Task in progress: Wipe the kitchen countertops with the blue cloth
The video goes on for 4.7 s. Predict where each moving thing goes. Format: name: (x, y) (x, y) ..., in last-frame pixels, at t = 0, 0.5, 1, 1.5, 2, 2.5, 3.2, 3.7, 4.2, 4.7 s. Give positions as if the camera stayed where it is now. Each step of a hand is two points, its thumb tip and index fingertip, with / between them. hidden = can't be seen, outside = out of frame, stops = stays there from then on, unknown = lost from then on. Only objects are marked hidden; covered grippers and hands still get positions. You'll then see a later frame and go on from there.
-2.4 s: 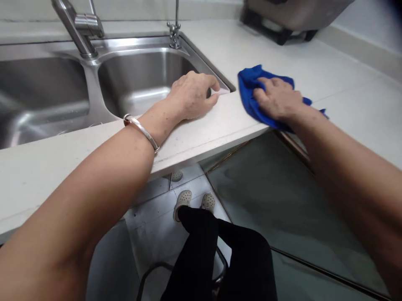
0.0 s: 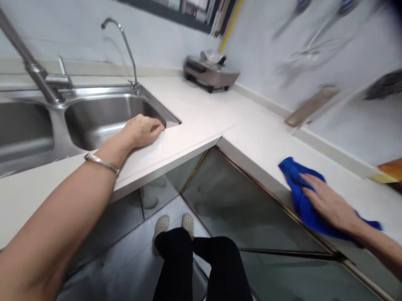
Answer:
blue cloth: (311, 198) (286, 171) (244, 142) (238, 139) (266, 159) (278, 166) (283, 158) (280, 154) (272, 146) (271, 146)
left hand: (162, 130)/(164, 132) (168, 126)/(165, 130) (165, 127)/(163, 130) (161, 129)/(160, 130) (164, 135)/(160, 130) (223, 150)/(217, 142) (305, 179)/(295, 158) (299, 169)/(291, 155) (289, 160)/(281, 145) (295, 161)/(280, 145)
right hand: (304, 190)/(297, 170) (272, 167)/(262, 155) (233, 136)/(228, 129) (230, 134)/(226, 126) (255, 153)/(249, 143) (269, 158)/(263, 149) (311, 166)/(304, 157) (312, 166)/(303, 161) stops

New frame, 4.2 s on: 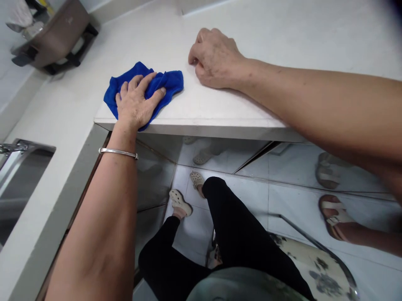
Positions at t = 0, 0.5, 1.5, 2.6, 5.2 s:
blue cloth: (139, 92) (139, 93) (119, 102) (60, 179) outside
left hand: (165, 89)/(155, 74) (168, 86)/(155, 74) (139, 97)/(134, 88) (70, 176)/(71, 158) outside
right hand: (199, 63)/(191, 65) (199, 65)/(192, 65) (196, 71)/(189, 73) (197, 74)/(189, 77) unknown

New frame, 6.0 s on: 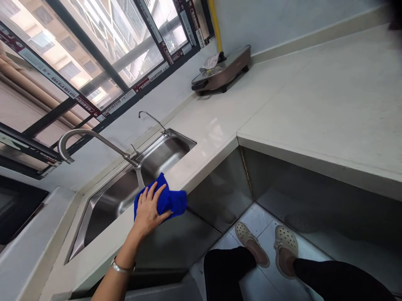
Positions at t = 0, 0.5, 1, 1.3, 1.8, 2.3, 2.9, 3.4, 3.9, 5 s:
blue cloth: (160, 201) (202, 158) (219, 137) (218, 138) (195, 162) (200, 143) (305, 109) (356, 112) (344, 114) (203, 131)
left hand: (168, 210)/(164, 187) (212, 169)/(208, 147) (233, 146)/(231, 126) (229, 149)/(230, 131) (196, 170)/(205, 159) (207, 139)/(202, 133) (346, 116)/(328, 97) (280, 137)/(270, 110) (203, 173)/(194, 153) (205, 176)/(198, 154)

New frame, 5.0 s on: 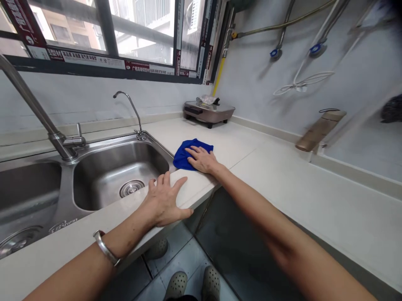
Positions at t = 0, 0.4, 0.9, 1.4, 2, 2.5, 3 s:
blue cloth: (191, 155) (239, 162) (366, 246) outside (255, 191) (272, 205) outside
left hand: (192, 212)/(185, 179) (185, 192)/(180, 175) (169, 177)/(165, 174) (171, 176)/(163, 172) (172, 178)/(165, 175) (172, 179)/(166, 175) unknown
right hand: (188, 157)/(187, 149) (237, 165)/(234, 158) (387, 263)/(364, 238) outside (253, 196)/(249, 178) (277, 213)/(265, 191) outside

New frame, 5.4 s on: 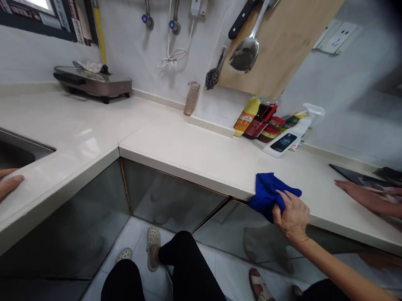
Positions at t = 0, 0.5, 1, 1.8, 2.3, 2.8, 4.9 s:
blue cloth: (271, 196) (234, 184) (163, 190) (156, 187) (153, 189) (150, 192) hidden
right hand: (275, 204)/(278, 191) (233, 203)/(223, 197) (175, 198)/(167, 197) (167, 194)/(159, 193) unknown

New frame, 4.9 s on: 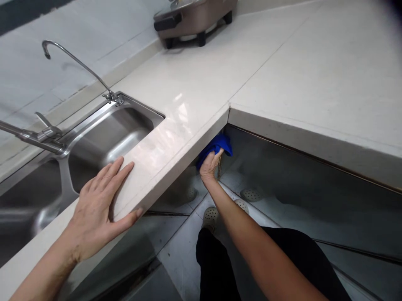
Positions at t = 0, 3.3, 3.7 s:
left hand: (137, 202)/(132, 164) (145, 215)/(135, 168) (121, 249)/(120, 223)

